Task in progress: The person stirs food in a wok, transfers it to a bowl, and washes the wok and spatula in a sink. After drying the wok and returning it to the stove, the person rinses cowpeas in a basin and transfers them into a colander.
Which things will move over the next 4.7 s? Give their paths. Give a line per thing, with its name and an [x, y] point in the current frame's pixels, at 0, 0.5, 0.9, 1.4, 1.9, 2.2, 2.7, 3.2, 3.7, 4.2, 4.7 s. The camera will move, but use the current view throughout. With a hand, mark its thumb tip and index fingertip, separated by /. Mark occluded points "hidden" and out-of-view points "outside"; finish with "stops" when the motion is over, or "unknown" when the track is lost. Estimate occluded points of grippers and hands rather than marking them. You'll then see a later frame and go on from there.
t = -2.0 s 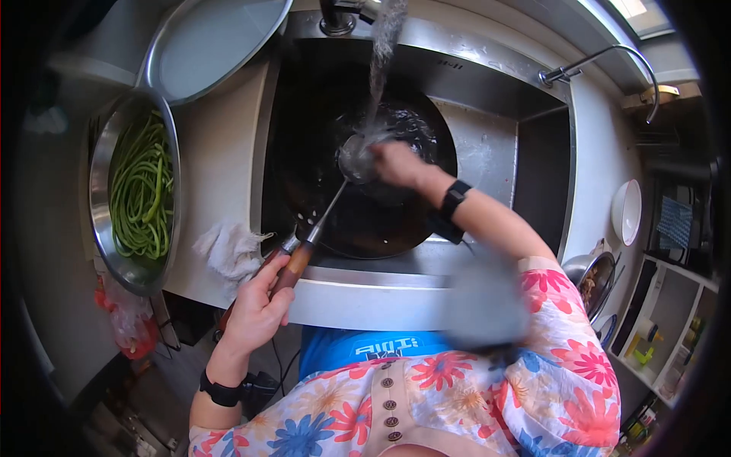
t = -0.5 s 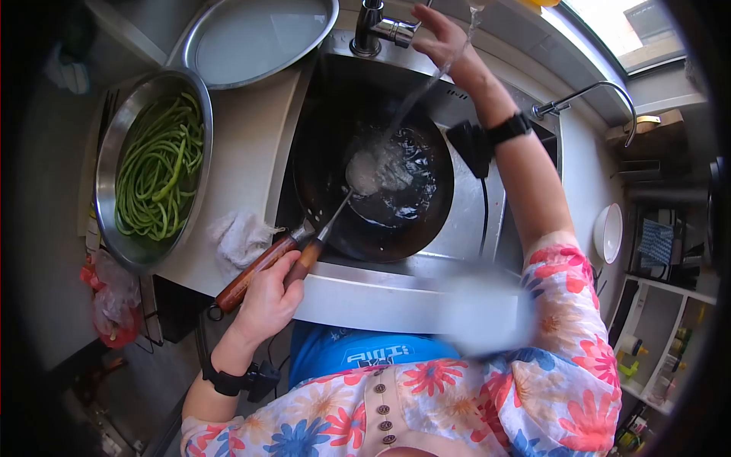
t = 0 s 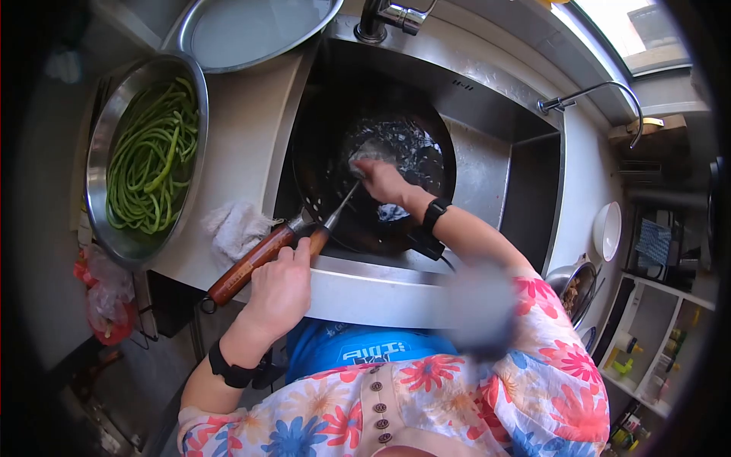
metal spatula with wooden handle: [337, 211] [342, 217] [339, 209] [351, 222] [328, 247] [296, 259] [311, 237] [560, 245] [554, 254] [546, 224] [546, 224]
small grey dishcloth: [368, 155] [409, 155] [373, 140] [374, 154] [389, 158] [379, 152] [391, 172] [391, 172] [391, 172] [378, 164] [407, 137]
left hand: [301, 273]/[303, 246] [283, 273]/[296, 258] [280, 265]/[304, 263] [290, 291]/[303, 278] [277, 303]/[295, 291] [275, 304]/[291, 292] [312, 292]/[331, 273] [367, 325]/[393, 287] [222, 281]/[222, 253] [237, 282]/[233, 250] [241, 286]/[237, 253]
right hand: [367, 179]/[359, 165] [422, 166]/[418, 163] [386, 167]/[380, 160] [377, 151]/[366, 142] [403, 177]/[395, 170] [388, 163]/[380, 153] [310, 284]/[314, 255] [514, 277]/[523, 268] [525, 286]/[540, 273] [387, 178]/[387, 155] [403, 165]/[402, 147]

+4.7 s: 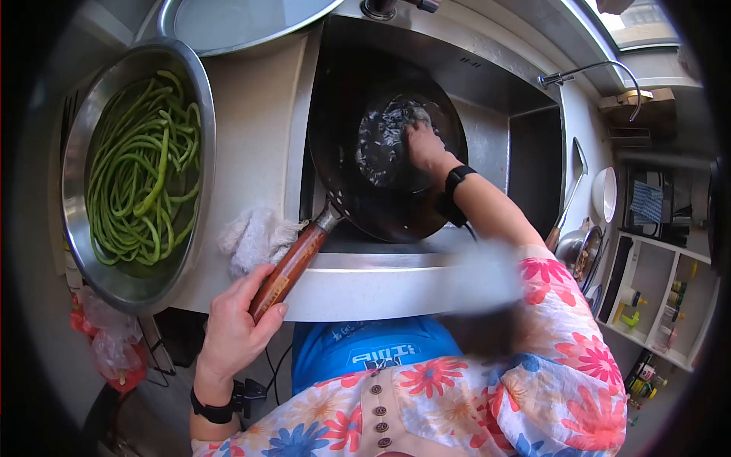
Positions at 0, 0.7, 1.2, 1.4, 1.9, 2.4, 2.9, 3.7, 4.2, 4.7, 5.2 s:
small grey dishcloth: [416, 118] [370, 144] [428, 150] [339, 140] [404, 145] [423, 165] [426, 158] [402, 192] [374, 198] [373, 201] [406, 183]
left hand: [283, 308]/[270, 270] [282, 307]/[271, 271] [281, 305]/[270, 268] [283, 304]/[272, 267] [283, 304]/[274, 268] [281, 304]/[270, 268] [282, 305]/[271, 268] [282, 304]/[272, 269] [288, 298]/[277, 264] [290, 304]/[277, 269] [321, 304]/[347, 295]
right hand: [413, 147]/[409, 129] [364, 159]/[360, 152] [428, 184]/[423, 167] [351, 178]/[339, 154] [405, 187]/[396, 168] [431, 197]/[423, 187] [422, 182]/[409, 159] [435, 213]/[416, 199] [404, 221]/[377, 210] [421, 224]/[397, 213] [441, 206]/[426, 196]

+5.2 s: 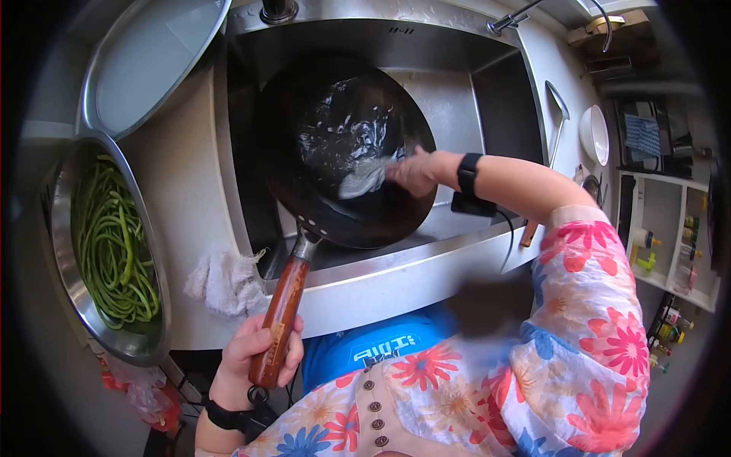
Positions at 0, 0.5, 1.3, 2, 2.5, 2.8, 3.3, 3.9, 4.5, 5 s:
black wok with wooden handle: [345, 151] [379, 140] [370, 147] [384, 150] [409, 131] [380, 125] [351, 157] [330, 159] stops
small grey dishcloth: [365, 177] [347, 193] [333, 99] [312, 158] [413, 161] [430, 42] [357, 7] [325, 158] [348, 113] [366, 144]
left hand: [267, 340]/[302, 321] [322, 344]/[330, 312] [345, 352]/[343, 325] [339, 352]/[339, 324] [357, 382]/[345, 345] [341, 397]/[328, 360] [317, 369]/[331, 338] [293, 357]/[312, 329] stops
right hand: [408, 192]/[391, 184] [377, 216]/[361, 204] [352, 125]/[346, 96] [344, 185]/[328, 170] [429, 155]/[425, 150] [459, 36]/[434, 6] outside [341, 196]/[308, 176] [361, 139]/[344, 119] [394, 170]/[366, 152]

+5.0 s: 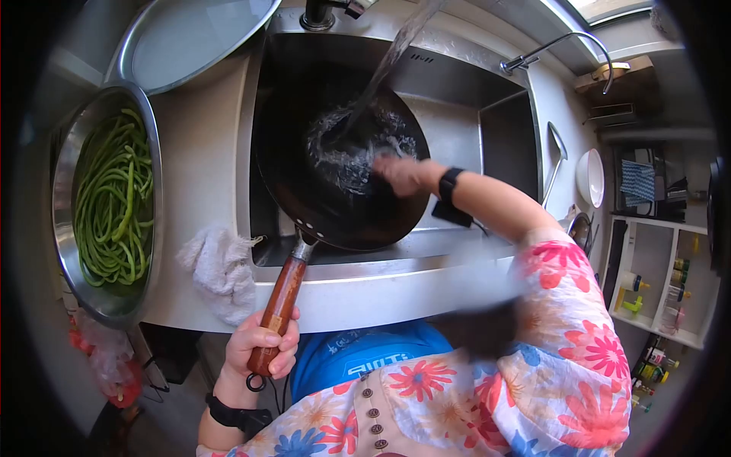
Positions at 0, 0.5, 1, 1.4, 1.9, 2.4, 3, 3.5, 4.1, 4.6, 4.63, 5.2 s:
black wok with wooden handle: [343, 160] [345, 157] [361, 145] [429, 122] [476, 172] [478, 164] [443, 124] [441, 78] [444, 106] [479, 146] [484, 149] [470, 120]
small grey dishcloth: [371, 162] [480, 149] [480, 149] [480, 149] [480, 149] [480, 149] [480, 149] [480, 149] [480, 149] hidden hidden hidden
beige drying rag: hidden hidden hidden [555, 351] [555, 351] [548, 352] [503, 147] [423, 168] [437, 275] [521, 359] [521, 357] [517, 120]
chrome faucet lever: [361, 6] [361, 6] outside [419, 10] [419, 10] [419, 10] [419, 10] hidden hidden hidden hidden hidden
left hand: [275, 339]/[298, 315] [276, 342]/[299, 319] [318, 355]/[321, 324] [340, 360]/[335, 336] [352, 374]/[346, 359] [402, 409]/[396, 381] [335, 427]/[332, 385] [295, 447]/[295, 389] [280, 417]/[297, 358] [324, 424]/[347, 375] [331, 428]/[350, 379] outside/[340, 425]
right hand: [396, 188]/[372, 167] [457, 103]/[444, 86] [405, 17]/outside [520, 258]/[547, 221] [545, 374]/[546, 372] [541, 357]/[541, 355] [521, 152]/[512, 144] [429, 196]/[426, 172] [446, 305]/[444, 284] [521, 368]/[525, 360] [523, 364]/[528, 356] [521, 147]/[531, 125]

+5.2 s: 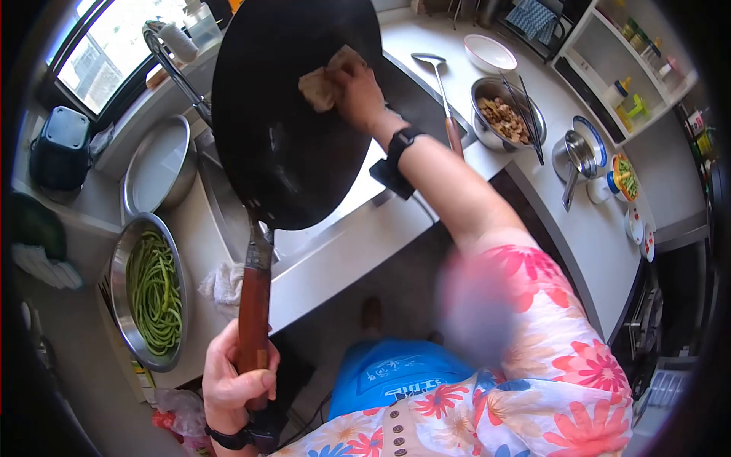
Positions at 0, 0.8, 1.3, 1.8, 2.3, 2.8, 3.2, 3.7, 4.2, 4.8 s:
black wok with wooden handle: [295, 109] [624, 101] [681, 298] [670, 318] [669, 319] [664, 328] stops
beige drying rag: [329, 80] [608, 252] stops
left hand: [275, 377]/[266, 328] [570, 381]/[562, 299] [675, 331]/[669, 332] [674, 313]/[669, 325] [677, 267]/[669, 282] [667, 279]/[660, 279] [619, 305]/[622, 299] stops
right hand: [339, 90]/[328, 74] [616, 280]/[630, 261] [612, 401]/[615, 393] [603, 401]/[607, 396] [625, 390]/[627, 384] [596, 393]/[591, 394] [600, 384]/[590, 383] [604, 382]/[595, 377] [597, 377]/[591, 381] [599, 378]/[591, 380]

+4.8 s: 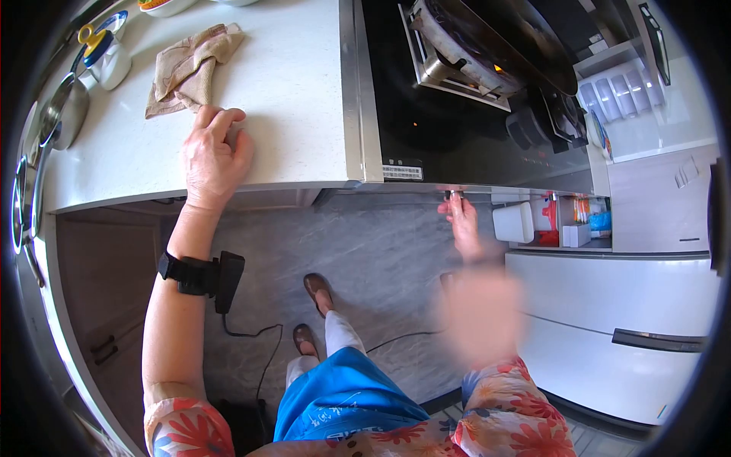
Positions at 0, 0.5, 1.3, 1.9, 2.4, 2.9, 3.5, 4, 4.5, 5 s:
right hand: [453, 193]/[445, 201] [412, 220]/[404, 206] [181, 60]/[175, 58] [124, 178]/[124, 168] [129, 281]/[128, 275] [109, 330]/[109, 321] [104, 341]/[106, 334] unknown

